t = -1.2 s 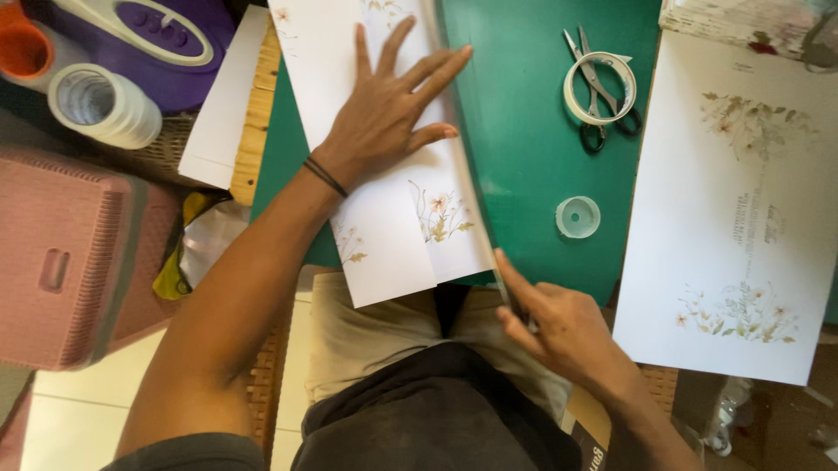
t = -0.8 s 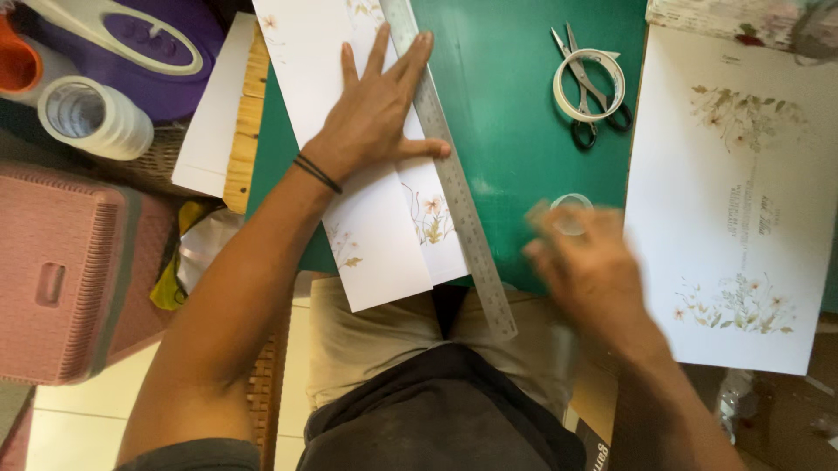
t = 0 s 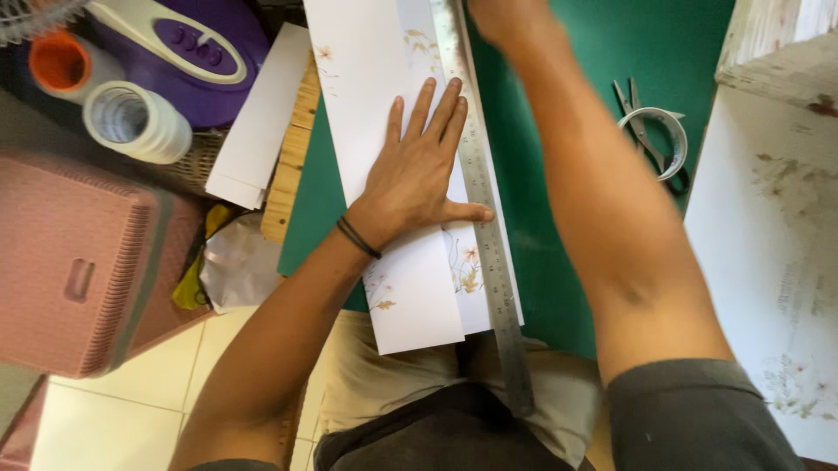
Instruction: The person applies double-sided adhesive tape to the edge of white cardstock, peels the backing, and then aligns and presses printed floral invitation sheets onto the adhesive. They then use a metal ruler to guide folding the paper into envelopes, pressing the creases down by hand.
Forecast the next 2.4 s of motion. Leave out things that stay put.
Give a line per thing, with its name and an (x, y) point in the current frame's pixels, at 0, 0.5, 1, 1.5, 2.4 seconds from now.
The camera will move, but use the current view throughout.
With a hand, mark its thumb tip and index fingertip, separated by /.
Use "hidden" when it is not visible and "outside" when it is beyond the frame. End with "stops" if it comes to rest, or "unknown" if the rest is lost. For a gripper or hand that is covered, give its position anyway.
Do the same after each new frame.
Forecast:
folded white floral invitation paper: (403, 164) (406, 171) (412, 169) (469, 226) outside
metal ruler: (481, 196) (479, 193) (506, 200) (567, 221) (567, 221)
left hand: (491, 223)/(457, 101) (486, 223)/(447, 95) (492, 301)/(453, 191) (520, 418)/(525, 349) (440, 289)/(442, 252)

